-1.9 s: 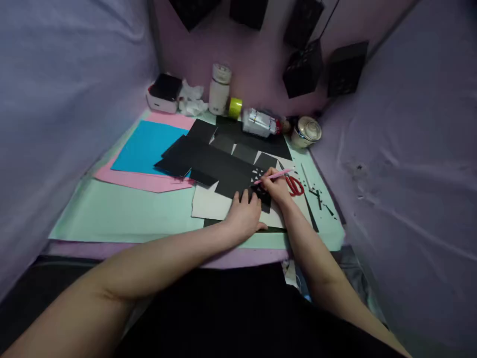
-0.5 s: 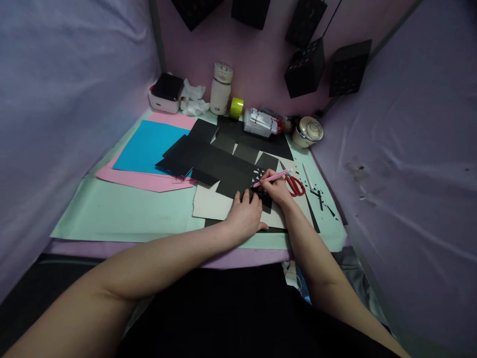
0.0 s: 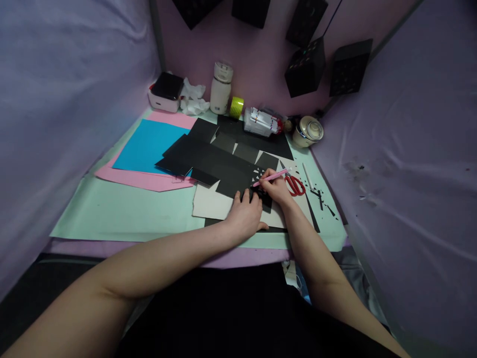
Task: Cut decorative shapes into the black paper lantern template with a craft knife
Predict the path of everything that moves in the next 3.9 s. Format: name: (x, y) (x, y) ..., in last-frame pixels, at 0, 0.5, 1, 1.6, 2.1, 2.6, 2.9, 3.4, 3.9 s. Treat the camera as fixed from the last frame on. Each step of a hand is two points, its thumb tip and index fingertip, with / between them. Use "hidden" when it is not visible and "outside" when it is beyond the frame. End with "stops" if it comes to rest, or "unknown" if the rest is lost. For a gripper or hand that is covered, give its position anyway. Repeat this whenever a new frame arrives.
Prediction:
pink craft knife: (271, 177) (272, 176) (273, 176) (272, 176) (273, 175) (278, 176) (281, 179) (278, 183) (276, 183)

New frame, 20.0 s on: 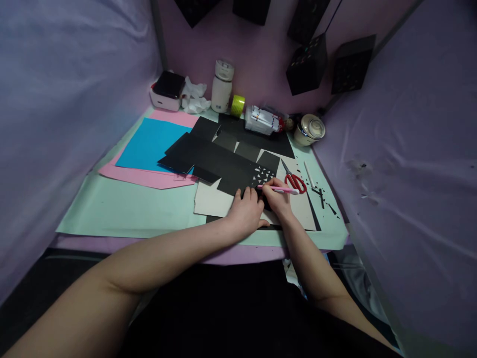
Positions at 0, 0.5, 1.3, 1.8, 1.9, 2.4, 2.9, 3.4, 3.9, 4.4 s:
pink craft knife: (278, 189) (277, 190) (276, 187) (276, 189) (275, 189) (273, 188) (269, 182) (266, 183) (255, 188) (326, 181)
left hand: (269, 223)/(260, 199) (269, 222)/(260, 198) (269, 222)/(261, 197) (269, 223)/(261, 197) (269, 223)/(261, 197) (269, 223)/(260, 197) (264, 195)/(254, 189) (247, 183)/(249, 183) (249, 184)/(250, 181) (248, 185)/(252, 179)
right hand: (265, 187)/(265, 190) (263, 188)/(263, 190) (263, 181)/(260, 180) (262, 185)/(259, 186) (261, 184)/(258, 185) (259, 185)/(256, 183) (256, 181)/(252, 170) (253, 183)/(249, 171) (255, 183)/(250, 173) (319, 165)/(320, 162)

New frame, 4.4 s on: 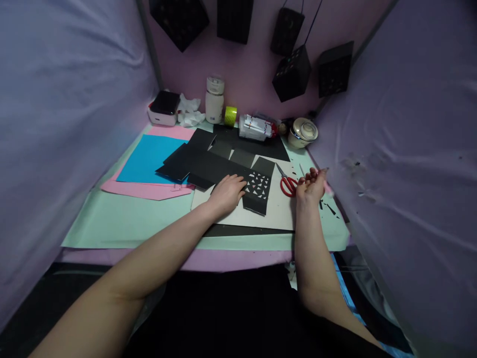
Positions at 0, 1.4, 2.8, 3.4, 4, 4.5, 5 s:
pink craft knife: (322, 182) (271, 194) (271, 197) (273, 195) (258, 188) (294, 183) (290, 181)
black paper lantern template: (216, 169) (206, 178) stops
left hand: (244, 191)/(247, 185) (254, 203)/(246, 189) (253, 203)/(246, 188) (254, 203)/(245, 189) (253, 203)/(245, 189) (253, 203)/(246, 187) (252, 203)/(262, 200)
right hand: (313, 166)/(314, 163) (259, 189)/(257, 193) (259, 193)/(256, 194) (262, 189)/(259, 188) (250, 190)/(250, 186) (287, 171)/(290, 173) unknown

